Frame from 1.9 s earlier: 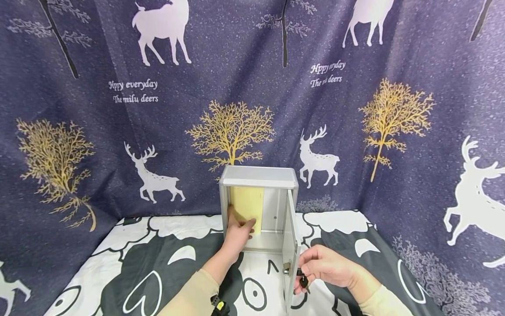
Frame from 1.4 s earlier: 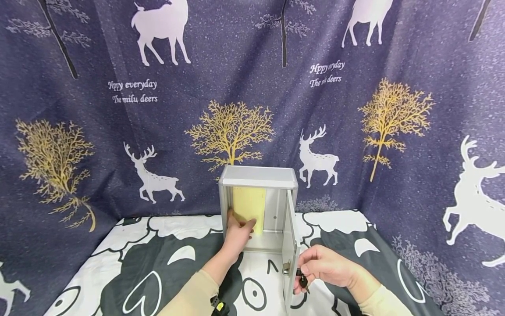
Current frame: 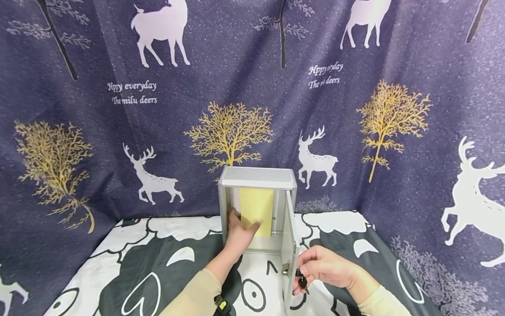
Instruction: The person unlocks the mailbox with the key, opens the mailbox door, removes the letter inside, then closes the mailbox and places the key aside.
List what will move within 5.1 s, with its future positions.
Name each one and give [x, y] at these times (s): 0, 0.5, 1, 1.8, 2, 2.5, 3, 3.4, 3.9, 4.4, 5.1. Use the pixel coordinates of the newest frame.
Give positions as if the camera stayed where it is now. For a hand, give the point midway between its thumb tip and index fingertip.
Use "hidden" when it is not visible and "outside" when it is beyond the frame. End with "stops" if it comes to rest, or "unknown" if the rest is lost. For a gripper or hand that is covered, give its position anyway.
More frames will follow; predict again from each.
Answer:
yellow envelope: [256, 212] [261, 212] [266, 219] [251, 235] [244, 240] [225, 243] [205, 244] [190, 243] [180, 252] [178, 259] [178, 263]
left hand: [244, 216] [255, 219] [258, 219] [242, 236] [236, 238] [217, 242] [196, 243] [181, 241] [174, 249] [169, 259] [176, 241]

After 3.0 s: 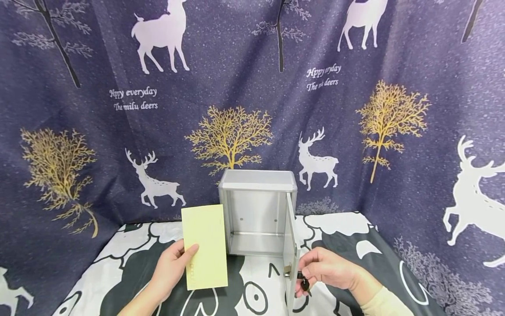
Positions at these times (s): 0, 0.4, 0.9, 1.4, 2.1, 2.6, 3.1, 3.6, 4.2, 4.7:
yellow envelope: [205, 247] [191, 246] [182, 255] [180, 262] [180, 265] [175, 259] stops
bunch of black-headed keys: [304, 282] [303, 281] [304, 281] [304, 282] [303, 282] [304, 282] [304, 281] [303, 282] [288, 281] [268, 277]
gray mailbox door with red characters: [290, 251] [291, 251] [291, 251] [290, 251] [291, 251] [290, 251] [291, 251] [290, 251] [281, 247] [271, 244]
left hand: [197, 246] [183, 244] [176, 252] [171, 261] [178, 244] [210, 214] [222, 210] stops
right hand: [302, 279] [302, 279] [302, 279] [302, 279] [301, 279] [301, 279] [302, 279] [300, 279] [284, 278] [265, 274]

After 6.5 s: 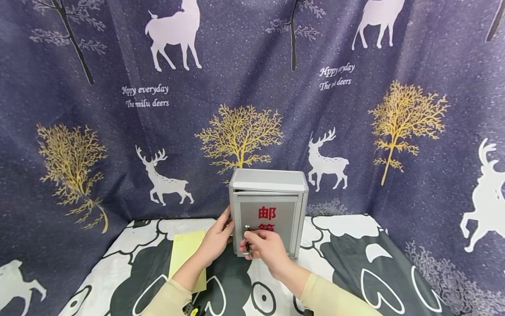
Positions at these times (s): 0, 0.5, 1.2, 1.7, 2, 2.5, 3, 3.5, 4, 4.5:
bunch of black-headed keys: [248, 241] [247, 238] [246, 238] [246, 238] [247, 238] [246, 236] [247, 231] stops

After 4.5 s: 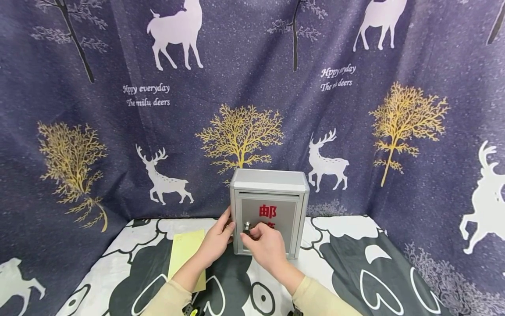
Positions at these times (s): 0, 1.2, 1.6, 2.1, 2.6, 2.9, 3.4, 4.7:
bunch of black-headed keys: [247, 232] [249, 246] [251, 257] [252, 268] [256, 275] [259, 276] [261, 278] [263, 282]
right hand: [244, 237] [245, 246] [245, 251] [245, 264] [248, 271] [251, 272] [254, 275] [259, 282]

